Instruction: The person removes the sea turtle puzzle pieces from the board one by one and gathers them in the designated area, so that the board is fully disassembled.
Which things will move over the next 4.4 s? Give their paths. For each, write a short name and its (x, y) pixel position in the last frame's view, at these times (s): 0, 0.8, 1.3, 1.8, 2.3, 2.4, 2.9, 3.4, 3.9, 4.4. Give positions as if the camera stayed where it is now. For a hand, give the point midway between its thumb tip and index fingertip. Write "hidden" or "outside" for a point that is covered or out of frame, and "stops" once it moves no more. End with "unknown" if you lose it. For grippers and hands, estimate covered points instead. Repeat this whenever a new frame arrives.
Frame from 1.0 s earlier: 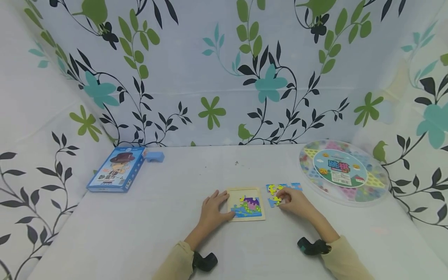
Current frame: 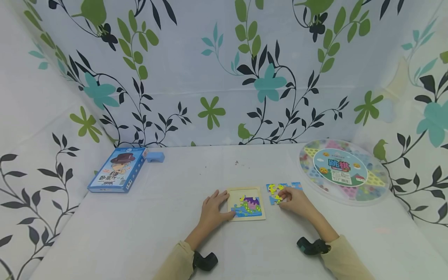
right hand: (275, 200) (275, 200) (269, 192) (244, 195) (241, 200) stops

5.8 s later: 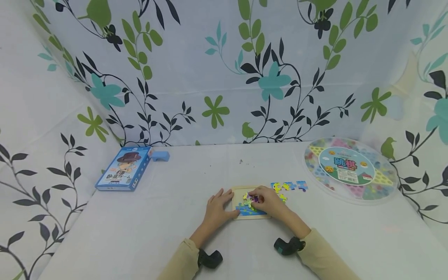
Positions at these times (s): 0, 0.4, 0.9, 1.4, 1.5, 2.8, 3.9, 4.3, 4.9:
yellow, green and purple puzzle piece: (249, 199) (252, 200) (264, 198) (289, 195) (289, 195) (293, 198) stops
right hand: (246, 198) (247, 198) (263, 197) (288, 194) (289, 195) (291, 199) (265, 192) (256, 201) (256, 201)

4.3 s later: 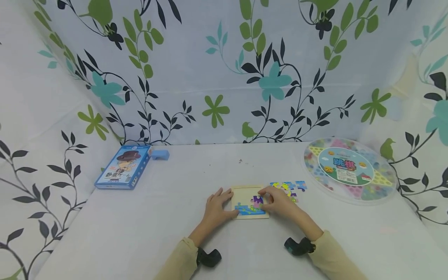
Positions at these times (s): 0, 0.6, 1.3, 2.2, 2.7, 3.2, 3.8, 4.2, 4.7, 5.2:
purple and blue puzzle piece: (258, 200) (258, 199) (258, 199) (259, 200) (262, 199) (269, 200) (297, 192) (304, 194) (305, 198) (307, 198)
right hand: (256, 201) (255, 201) (254, 201) (254, 201) (259, 199) (266, 200) (292, 192) (302, 195) (304, 199) (305, 199)

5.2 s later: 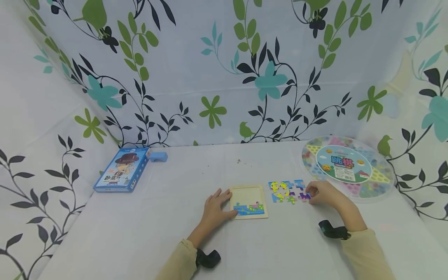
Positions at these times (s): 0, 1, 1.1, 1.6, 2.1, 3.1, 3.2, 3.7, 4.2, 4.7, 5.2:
blue corner puzzle piece: (239, 210) (239, 210) (239, 210) (239, 210) (239, 211) (239, 210) (239, 210) (240, 210) (242, 211) (246, 211) (267, 211)
right hand: (303, 197) (262, 186) (255, 187) (237, 202) (236, 208) (235, 210) (235, 209) (236, 209) (238, 211) (241, 210) (263, 210)

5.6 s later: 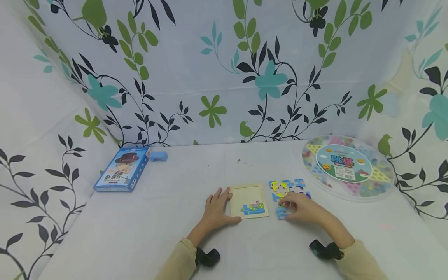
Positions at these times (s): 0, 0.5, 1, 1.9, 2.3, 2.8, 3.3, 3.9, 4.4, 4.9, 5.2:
right hand: (277, 211) (280, 214) (280, 216) (280, 216) (280, 216) (277, 206) (248, 202) (247, 208) stops

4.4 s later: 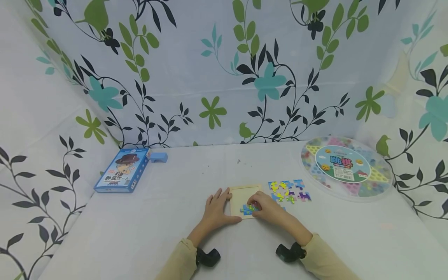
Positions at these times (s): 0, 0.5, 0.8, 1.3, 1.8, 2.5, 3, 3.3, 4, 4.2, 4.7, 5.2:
blue and green puzzle piece: (248, 209) (249, 209) (249, 207) (249, 209) (271, 202) (295, 209) (296, 211) (299, 210) stops
right hand: (246, 209) (247, 210) (246, 209) (248, 211) (268, 204) (292, 209) (294, 209) (280, 200) (255, 208) stops

